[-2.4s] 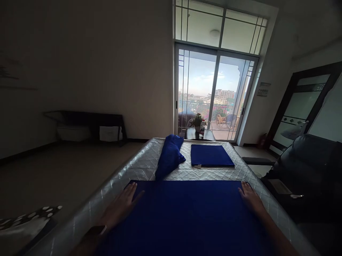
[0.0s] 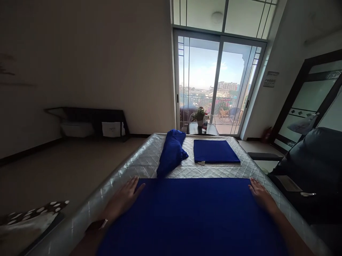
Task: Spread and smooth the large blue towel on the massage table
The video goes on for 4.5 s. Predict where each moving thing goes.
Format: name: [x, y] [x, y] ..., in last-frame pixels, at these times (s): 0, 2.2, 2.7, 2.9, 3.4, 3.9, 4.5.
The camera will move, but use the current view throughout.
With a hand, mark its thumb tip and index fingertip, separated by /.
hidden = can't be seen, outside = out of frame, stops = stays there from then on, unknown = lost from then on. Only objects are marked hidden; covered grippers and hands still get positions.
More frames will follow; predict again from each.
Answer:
right hand: [250, 187]/[250, 179] [215, 197]/[211, 187] [213, 198]/[210, 188] [214, 198]/[210, 188] [214, 197]/[211, 185] [213, 195]/[213, 184] [202, 189]/[204, 179]

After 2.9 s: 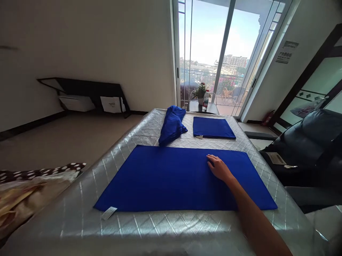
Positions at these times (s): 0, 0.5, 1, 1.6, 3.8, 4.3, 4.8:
right hand: [208, 162]/[206, 156] [208, 162]/[207, 154] [207, 161]/[208, 154] [199, 156]/[201, 150] [210, 158]/[211, 151] [242, 160]/[242, 154] [242, 159]/[244, 154]

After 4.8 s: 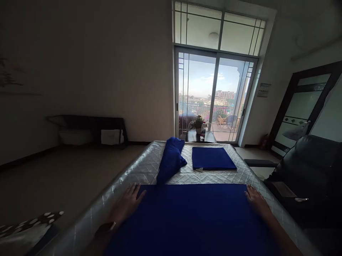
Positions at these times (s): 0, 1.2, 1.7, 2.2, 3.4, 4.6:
right hand: [247, 194]/[247, 187] [203, 196]/[203, 186] [243, 195]/[241, 187] [243, 192]/[244, 185] [195, 198]/[194, 188] [243, 194]/[243, 185]

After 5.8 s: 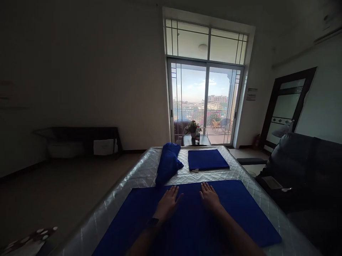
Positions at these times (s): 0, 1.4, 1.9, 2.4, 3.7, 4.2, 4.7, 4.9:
left hand: [182, 196]/[179, 188] [193, 198]/[191, 189] [146, 206]/[149, 198] [149, 216]/[149, 204] [162, 229]/[159, 212] [164, 235]/[163, 217] [130, 251]/[135, 227] [179, 221]/[176, 205]
right hand: [200, 191]/[202, 184] [191, 197]/[191, 188] unknown

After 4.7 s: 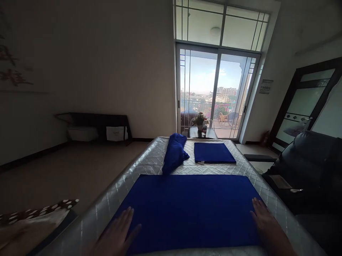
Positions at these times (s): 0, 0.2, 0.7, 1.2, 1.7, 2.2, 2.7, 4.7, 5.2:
left hand: [139, 231]/[143, 210] [185, 211]/[181, 195] [186, 205]/[183, 190] [141, 205]/[138, 193] [204, 183]/[201, 176] [167, 185]/[166, 178] [151, 177]/[146, 172] unknown

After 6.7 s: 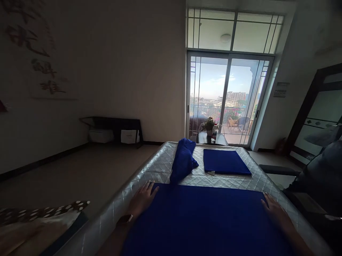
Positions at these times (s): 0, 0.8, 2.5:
left hand: [157, 188]/[153, 182] [170, 186]/[172, 180] [169, 190]/[160, 184]
right hand: [263, 201]/[264, 194] [226, 199]/[225, 190] [261, 203]/[261, 194]

